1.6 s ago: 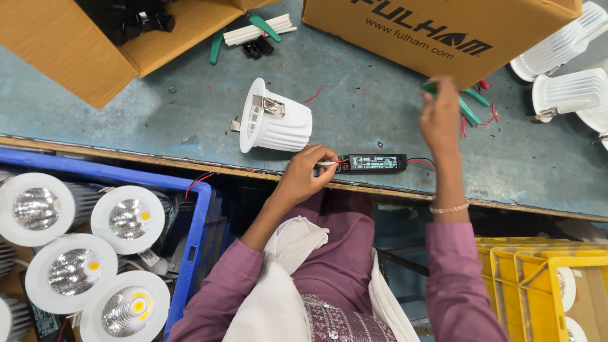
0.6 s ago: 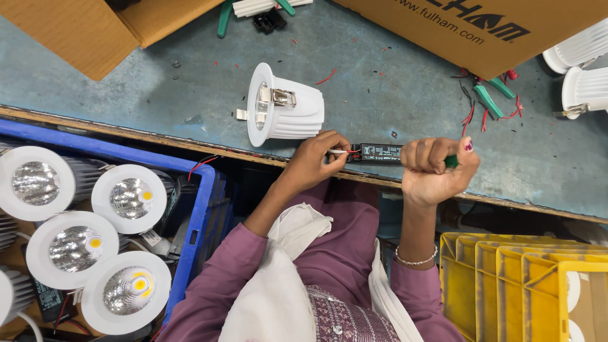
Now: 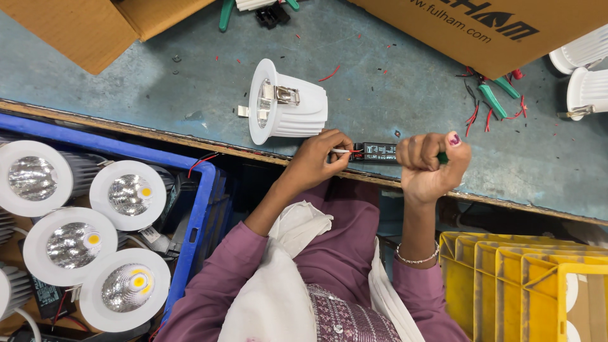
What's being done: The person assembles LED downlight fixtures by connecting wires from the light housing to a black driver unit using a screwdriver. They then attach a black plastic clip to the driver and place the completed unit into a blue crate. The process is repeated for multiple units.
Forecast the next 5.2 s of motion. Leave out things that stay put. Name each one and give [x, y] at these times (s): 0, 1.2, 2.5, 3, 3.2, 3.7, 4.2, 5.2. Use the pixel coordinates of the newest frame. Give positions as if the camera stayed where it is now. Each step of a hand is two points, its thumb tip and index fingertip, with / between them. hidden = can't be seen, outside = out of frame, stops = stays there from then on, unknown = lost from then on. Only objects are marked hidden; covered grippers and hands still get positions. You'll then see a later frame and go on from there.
green-handled screwdriver: [443, 157] [443, 158] [448, 163] [454, 178] [450, 176] [443, 175] [436, 177] [425, 173]
left hand: [349, 156]/[348, 150] [346, 158]/[345, 153] [350, 157]/[348, 151] [349, 158]/[348, 151] [349, 158]/[348, 151] [349, 158]/[347, 151] [351, 160]/[349, 153] [348, 169]/[353, 160]
right hand: [459, 140]/[436, 167] [457, 140]/[438, 166] [464, 145]/[443, 171] [467, 166]/[448, 185] [461, 164]/[445, 183] [454, 161]/[441, 181] [444, 165]/[434, 185] [430, 160]/[423, 182]

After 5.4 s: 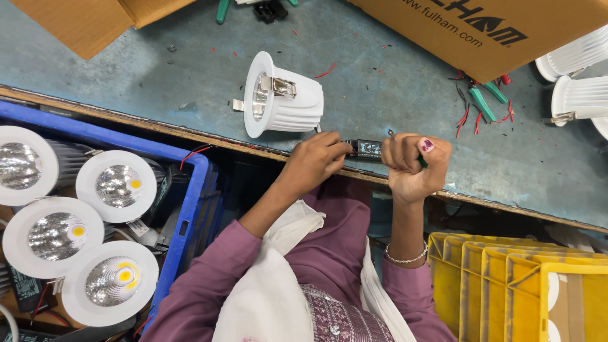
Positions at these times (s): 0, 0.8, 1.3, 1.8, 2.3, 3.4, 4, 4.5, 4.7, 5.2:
green-handled screwdriver: [422, 161] [426, 158] [427, 157] [481, 143] [443, 117] stops
black plastic clip: [264, 13] [264, 13] [264, 13] [264, 13] [264, 13] [363, 67] [374, 89] [358, 143] stops
left hand: [342, 158]/[348, 149] [344, 155]/[344, 148] [347, 156]/[350, 149] [348, 151]/[347, 145] [342, 147]/[344, 139] stops
right hand: [427, 144]/[420, 169] [432, 142]/[422, 166] [433, 140]/[423, 164] [480, 120]/[461, 150] [390, 73]/[401, 65] [352, 80]/[365, 56] [379, 102]/[376, 79] [358, 156]/[357, 129] [355, 155]/[356, 128] [355, 155]/[359, 135]

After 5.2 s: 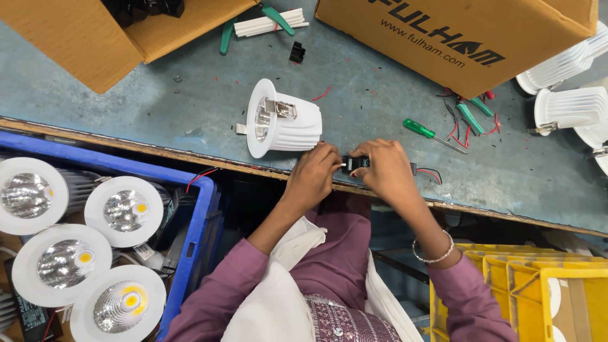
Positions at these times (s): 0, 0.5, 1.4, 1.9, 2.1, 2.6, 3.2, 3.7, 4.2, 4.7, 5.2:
white LED downlight housing: [284, 121] [284, 121] [295, 101] [299, 91] [303, 93] outside outside outside hidden hidden hidden
black LED driver unit: [378, 166] [378, 184] [381, 159] [380, 155] [379, 156] outside outside outside hidden hidden hidden
Fulham cardboard box: [451, 30] [451, 30] [451, 30] [451, 30] [451, 30] [451, 30] [451, 30] [451, 30] [451, 30] outside outside
left hand: [338, 167]/[338, 162] [361, 174]/[351, 157] [311, 130]/[265, 119] [304, 86]/[268, 81] [307, 89]/[282, 91] outside outside outside outside [372, 66]/[379, 42] [396, 29]/outside
right hand: [353, 174]/[355, 155] [354, 183]/[366, 161] [378, 163]/[396, 148] [383, 158]/[396, 147] [384, 158]/[396, 149] [231, 299]/[222, 274] outside outside [247, 254]/[240, 243] [459, 35]/outside [452, 39]/[490, 8]

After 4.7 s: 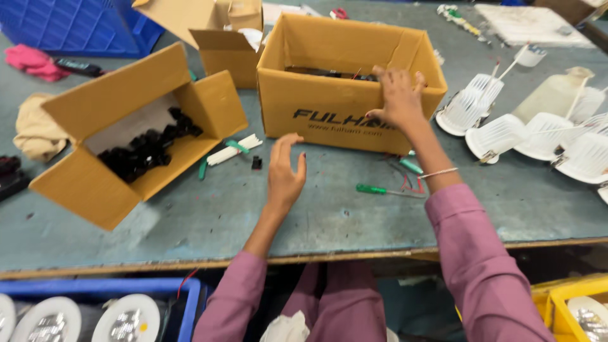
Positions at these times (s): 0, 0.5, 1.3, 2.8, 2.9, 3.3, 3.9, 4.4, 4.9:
Fulham cardboard box: [347, 84] [346, 79] [341, 66] [344, 67] [343, 68] [334, 72] [330, 70] [326, 69] [318, 74]
black LED driver unit: hidden hidden hidden hidden hidden hidden [310, 87] [307, 84] [354, 51]
left hand: [302, 154]/[299, 138] [319, 126]/[312, 81] [308, 138]/[310, 118] [310, 132]/[314, 115] [310, 133]/[314, 115] [312, 131]/[314, 116] [312, 130]/[316, 115] [314, 130]/[315, 116] [312, 127]/[312, 108]
right hand: [366, 116]/[379, 71] [363, 119]/[376, 95] [373, 109]/[377, 109] [327, 96]/[311, 62] [327, 96]/[312, 61] [319, 89]/[317, 69] [326, 96]/[318, 82] [322, 97]/[318, 81] [361, 53]/[374, 47]

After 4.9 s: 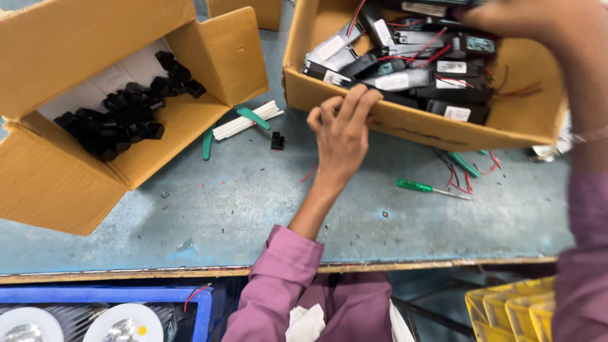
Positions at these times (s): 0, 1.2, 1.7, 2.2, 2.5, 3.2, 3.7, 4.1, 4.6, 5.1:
Fulham cardboard box: [427, 62] [424, 58] [447, 85] stops
black LED driver unit: [447, 8] [403, 133] [396, 129] [377, 211] [387, 217] [388, 233] [396, 239] stops
white LED downlight housing: [567, 136] [567, 136] [567, 136] [567, 136] [567, 136] [567, 136] [567, 136] [567, 136] [563, 141] [503, 238]
left hand: [365, 119]/[376, 95] [373, 58]/[380, 20] [345, 183]/[343, 165] [314, 246]/[313, 236] [315, 248]/[317, 242] [313, 249]/[314, 243] [304, 250]/[306, 246] [306, 249]/[308, 245] [295, 237]/[297, 231] [378, 292]/[354, 242]
right hand: [461, 15]/[477, 6] [405, 155]/[408, 136] [397, 139]/[399, 115] [393, 229]/[384, 223] [400, 238]/[379, 228] [396, 247]/[383, 218] [530, 331]/[536, 312] [605, 246]/outside [583, 110]/outside [553, 255]/[566, 231]

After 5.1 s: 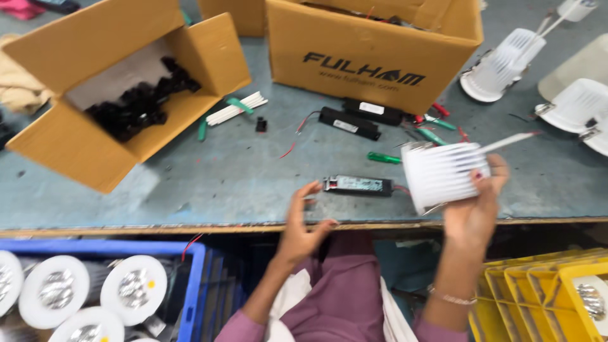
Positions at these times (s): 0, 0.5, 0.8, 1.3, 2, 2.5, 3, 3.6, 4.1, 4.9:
white LED downlight housing: [445, 176] [264, 199] [251, 180] [264, 161] stops
left hand: [337, 222]/[315, 182] [249, 216]/[236, 178] [228, 171]/[237, 161] [262, 131]/[246, 154] [321, 207]/[321, 198] [321, 208]/[320, 204] [320, 210]/[318, 207] [318, 209]/[317, 207] [316, 212]/[316, 207] [314, 212]/[314, 208]
right hand: [475, 177]/[491, 160] [326, 197]/[319, 172] [329, 194]/[322, 186] [328, 200]/[324, 197] [330, 201]/[327, 197] [333, 201]/[330, 201] [338, 200]/[336, 198] [330, 213]/[329, 205] [335, 212]/[330, 214] [327, 215]/[328, 210]

